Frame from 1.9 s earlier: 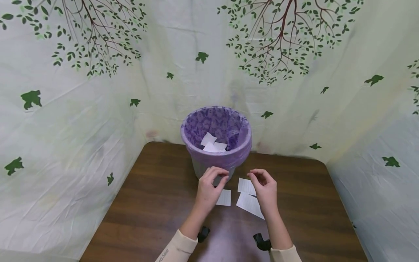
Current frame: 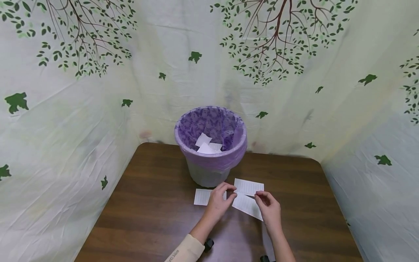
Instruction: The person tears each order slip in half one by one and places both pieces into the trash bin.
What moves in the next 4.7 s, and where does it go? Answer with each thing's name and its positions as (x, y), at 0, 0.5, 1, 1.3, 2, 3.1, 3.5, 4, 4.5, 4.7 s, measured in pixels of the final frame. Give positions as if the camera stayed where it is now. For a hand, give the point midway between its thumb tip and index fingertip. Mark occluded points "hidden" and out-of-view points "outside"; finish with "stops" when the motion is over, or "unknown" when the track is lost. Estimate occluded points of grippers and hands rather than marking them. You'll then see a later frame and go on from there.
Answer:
white paper order slip: (247, 206) (247, 206) (249, 207) (249, 206) (248, 207) (247, 214) (246, 217) (246, 215) (242, 215) (240, 214)
left hand: (230, 192) (235, 197) (240, 201) (240, 203) (239, 205) (237, 211) (236, 208) (238, 204) (235, 201) (234, 200)
right hand: (249, 194) (249, 197) (249, 200) (248, 203) (244, 205) (241, 206) (241, 207) (241, 205) (236, 204) (236, 203)

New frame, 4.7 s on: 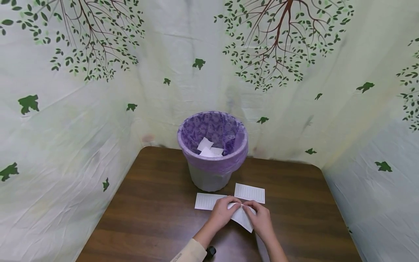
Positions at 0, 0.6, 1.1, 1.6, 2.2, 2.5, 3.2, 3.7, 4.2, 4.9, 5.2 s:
left hand: (235, 203) (234, 204) (233, 204) (233, 203) (234, 204) (235, 205) (236, 205) (235, 203) (232, 202) (225, 195) (222, 191)
right hand: (237, 206) (237, 206) (235, 205) (235, 204) (235, 204) (236, 204) (237, 203) (236, 203) (238, 204) (241, 202) (240, 196)

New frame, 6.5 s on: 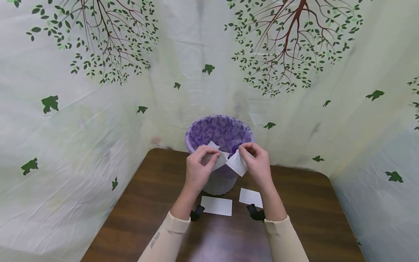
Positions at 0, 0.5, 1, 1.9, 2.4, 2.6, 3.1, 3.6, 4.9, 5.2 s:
white paper order slip: (237, 163) (234, 150) (231, 146) hidden hidden hidden hidden hidden hidden hidden
torn half of white paper slip: (218, 161) (217, 145) (215, 142) hidden hidden hidden hidden hidden hidden hidden
left hand: (214, 153) (211, 138) (211, 135) (210, 139) (206, 150) (205, 158) (207, 174) (209, 185) (206, 197) (207, 198)
right hand: (234, 148) (233, 136) (231, 134) (231, 139) (236, 149) (237, 156) (234, 172) (230, 182) (228, 194) (224, 197)

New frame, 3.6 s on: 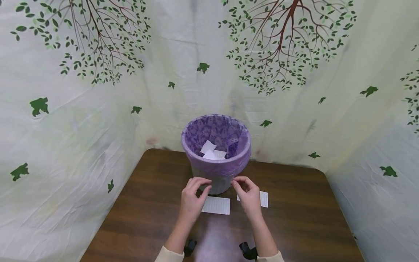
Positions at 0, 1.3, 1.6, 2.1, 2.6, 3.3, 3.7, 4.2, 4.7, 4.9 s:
left hand: (206, 185) (203, 196) (204, 198) (207, 199) (207, 200) (208, 202) (208, 204) (211, 199) stops
right hand: (227, 181) (225, 193) (221, 196) (215, 199) (212, 200) (212, 201) (212, 200) (213, 198) stops

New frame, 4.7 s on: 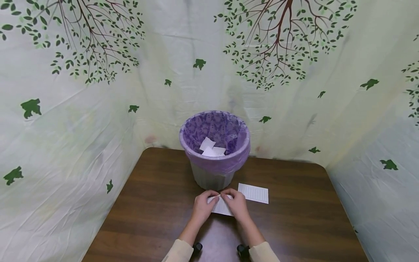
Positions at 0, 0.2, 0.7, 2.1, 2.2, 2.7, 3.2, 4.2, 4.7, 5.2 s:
white paper order slip: (221, 205) (220, 207) (222, 206) (226, 208) (226, 208) (228, 208) (231, 207) (240, 206) (241, 205) (245, 206)
left hand: (212, 196) (213, 196) (215, 194) (218, 196) (219, 196) (220, 197) (222, 198) (227, 201) (228, 201) (227, 197)
right hand: (215, 194) (214, 196) (217, 194) (220, 195) (220, 195) (221, 195) (223, 194) (230, 192) (232, 192) (234, 191)

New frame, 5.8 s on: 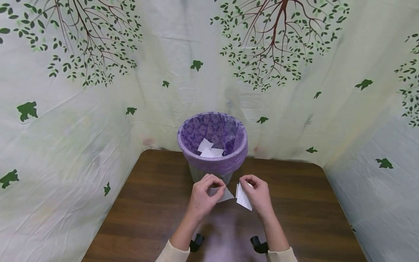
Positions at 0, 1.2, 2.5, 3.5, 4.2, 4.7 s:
white paper order slip: (244, 197) (236, 162) (226, 147) hidden hidden hidden
torn half of white paper slip: (224, 194) (216, 159) (210, 144) hidden hidden hidden
left hand: (219, 186) (209, 151) (202, 133) (202, 135) (222, 156) (227, 166)
right hand: (234, 181) (226, 145) (220, 131) (221, 134) (235, 148) (243, 163)

